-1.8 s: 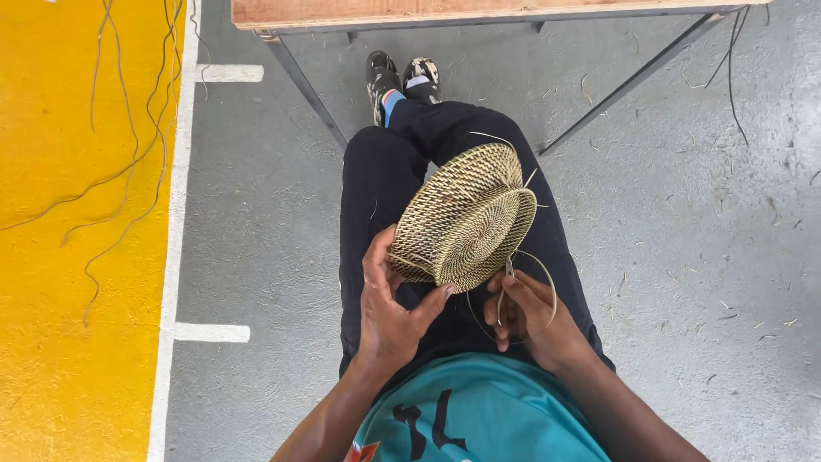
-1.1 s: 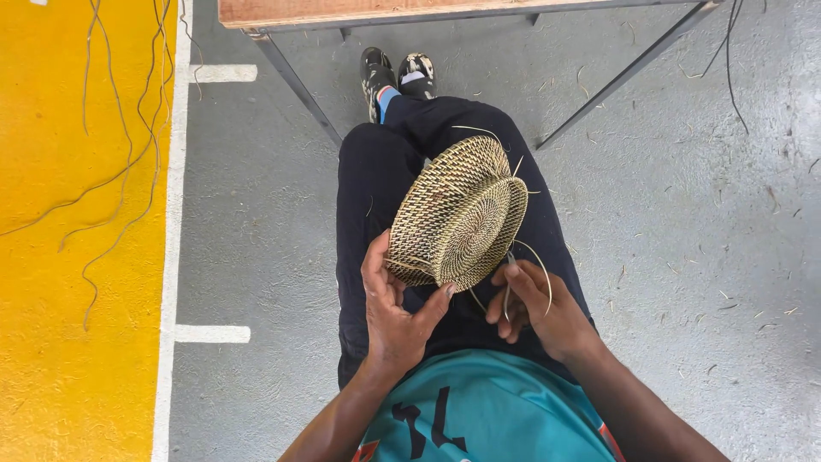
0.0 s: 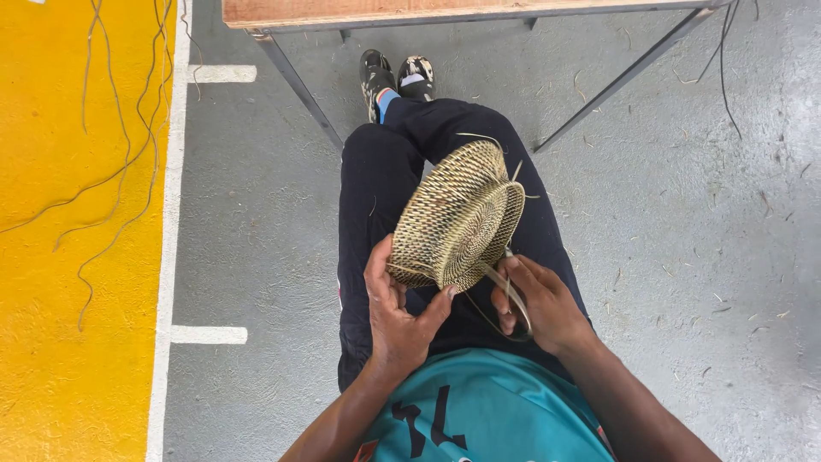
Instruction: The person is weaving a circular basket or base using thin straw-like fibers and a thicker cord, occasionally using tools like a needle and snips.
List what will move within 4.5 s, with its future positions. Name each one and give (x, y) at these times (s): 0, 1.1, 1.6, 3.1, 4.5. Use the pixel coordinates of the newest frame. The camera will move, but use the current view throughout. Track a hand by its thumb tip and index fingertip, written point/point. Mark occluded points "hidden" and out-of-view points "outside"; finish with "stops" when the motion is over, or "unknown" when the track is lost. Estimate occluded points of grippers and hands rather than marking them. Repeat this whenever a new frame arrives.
round woven straw basket: (457, 216) (455, 205) (445, 224) (441, 224) (446, 245)
wooden-handled knife: (512, 272) outside stops
thin pale weaving fiber: (513, 298) hidden (449, 173) (441, 129) (450, 180)
left hand: (451, 291)/(393, 236) (441, 276)/(475, 260) (397, 210)/(359, 163) (404, 177)/(397, 163) (427, 193)/(438, 173)
right hand: (515, 258)/(501, 279) outside (488, 183)/(480, 172) (470, 165)/(460, 124) (456, 190)/(463, 179)

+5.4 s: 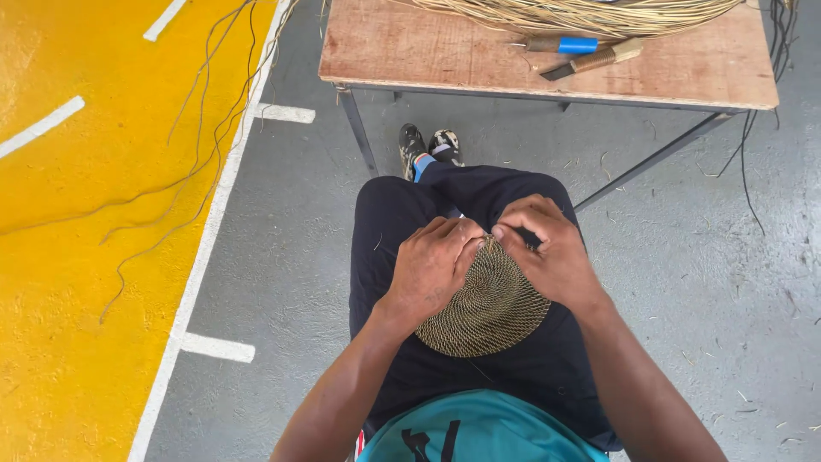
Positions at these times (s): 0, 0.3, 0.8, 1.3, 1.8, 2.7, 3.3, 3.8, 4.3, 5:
round woven straw basket: (482, 295) (487, 293) (486, 298) (484, 296) (482, 295) (482, 300) (483, 304) (472, 312) (470, 309) (476, 300)
thin pale weaving fiber: (490, 236) (503, 231) (516, 225) (504, 231) (500, 234) (507, 232) (504, 240) (524, 250) (520, 232) (510, 220)
left hand: (482, 242)/(478, 236) (484, 239)/(480, 236) (492, 238)/(486, 233) (494, 234)/(490, 232) (492, 236)/(488, 232) (493, 238)/(489, 233) (495, 241)/(488, 239) (492, 243)/(495, 240) (484, 240)/(489, 238) (485, 227)/(478, 230)
right hand: (497, 233)/(503, 229) (553, 201)/(542, 201) (559, 190)/(562, 182) (507, 240)/(511, 238) (509, 246)/(511, 236) (513, 247)/(518, 240) (511, 249)/(513, 243) (530, 243)/(534, 236) (571, 208)/(571, 204) (511, 242)/(521, 237)

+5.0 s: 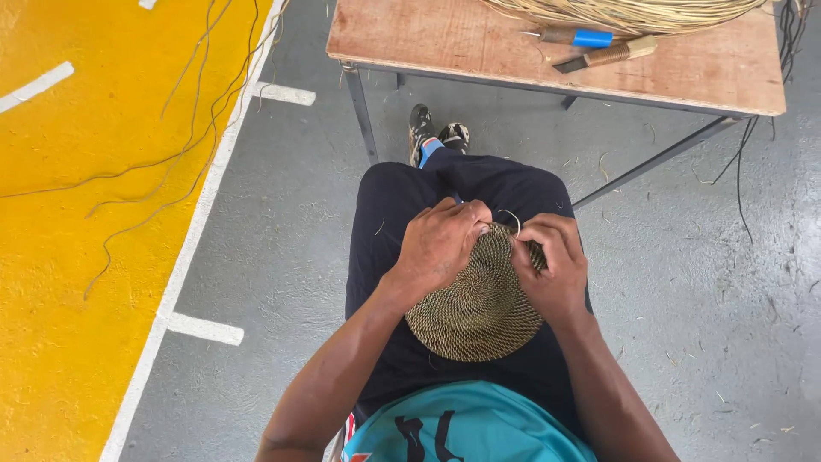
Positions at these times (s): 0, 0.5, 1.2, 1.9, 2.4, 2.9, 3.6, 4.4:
round woven straw basket: (475, 294) (480, 298) (473, 306) (481, 283) (470, 280) (422, 204) (399, 221) (412, 226)
wooden-handled knife: (604, 55) (604, 55) (604, 55) (604, 55) (604, 55) (604, 55) (605, 75) (456, 272)
thin pale weaving fiber: (512, 216) (508, 223) (517, 242) (510, 222) (521, 219) hidden hidden (477, 263)
left hand: (487, 221)/(480, 224) (486, 226)/(485, 222) (487, 235)/(490, 231) (492, 237)/(492, 222) (502, 233)/(493, 211) (463, 255)/(457, 226) (441, 273)/(443, 253) (453, 292)/(447, 282)
right hand: (512, 238)/(523, 233) (556, 229)/(547, 215) (523, 240)/(521, 233) (525, 247)/(531, 238) (531, 246)/(537, 242) (474, 248)/(462, 242) (598, 86)/(602, 83) (474, 291)/(490, 255)

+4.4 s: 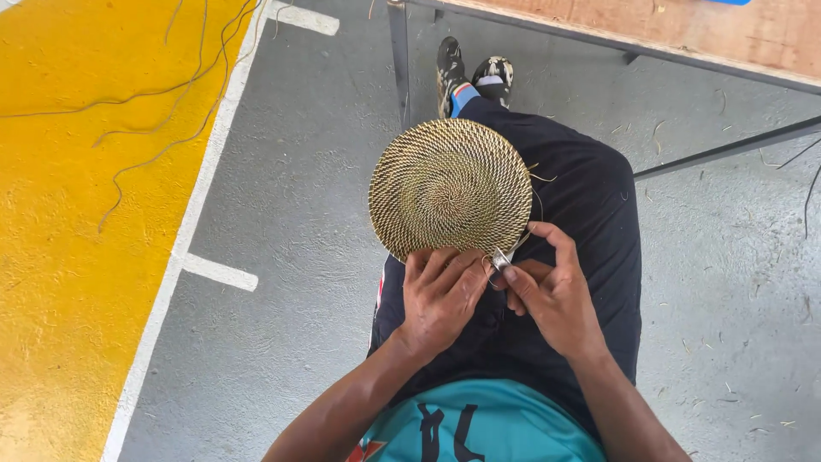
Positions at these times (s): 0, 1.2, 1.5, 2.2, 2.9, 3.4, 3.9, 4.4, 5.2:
wooden-handled knife: (516, 275) (525, 272) (524, 270) (632, 240) (530, 273) (541, 263) (553, 262) (554, 270) (527, 272)
right hand: (510, 269)/(532, 229) (525, 265)/(531, 228) (525, 264)/(528, 228) (621, 223)/(616, 207) (521, 267)/(525, 242) (538, 258)/(530, 237) (549, 259)/(536, 241) (550, 270)/(548, 240) (523, 264)/(524, 240)

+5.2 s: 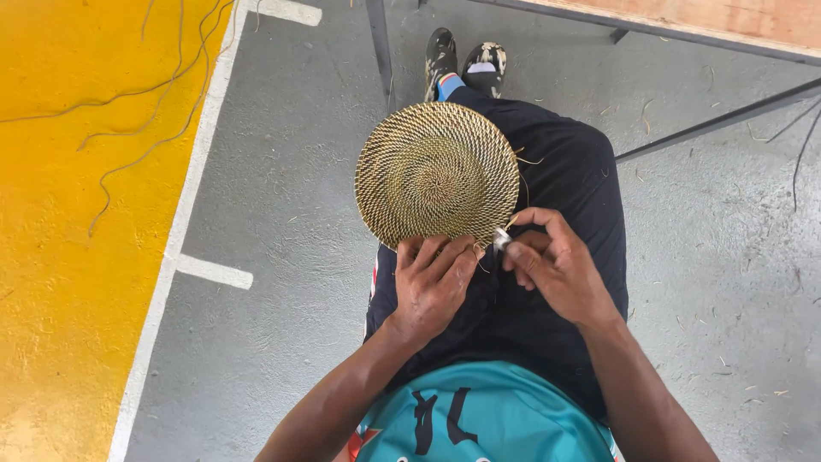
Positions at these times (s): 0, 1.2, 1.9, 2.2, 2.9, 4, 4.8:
round woven straw basket: (436, 178) (442, 185) (463, 190) (487, 195) (539, 271) stops
wooden-handled knife: (516, 252) (519, 254) (546, 241) (572, 247) (634, 249) (712, 217) (755, 158)
thin pale weaving fiber: (509, 225) (518, 236) (520, 241) (546, 245) (589, 311) hidden hidden
long dark fiber strand: (181, 54) (181, 54) (181, 54) (181, 54) (181, 54) outside outside
left hand: (478, 258)/(477, 253) (479, 263)/(478, 259) (496, 268)/(498, 261) (518, 274)/(520, 267) (491, 203)/(482, 196) outside outside
right hand: (514, 246)/(515, 221) (517, 247)/(518, 229) (542, 239)/(538, 227) (572, 247)/(566, 233) (603, 243)/(607, 232) (675, 206)/(675, 201) (693, 231)/(687, 237)

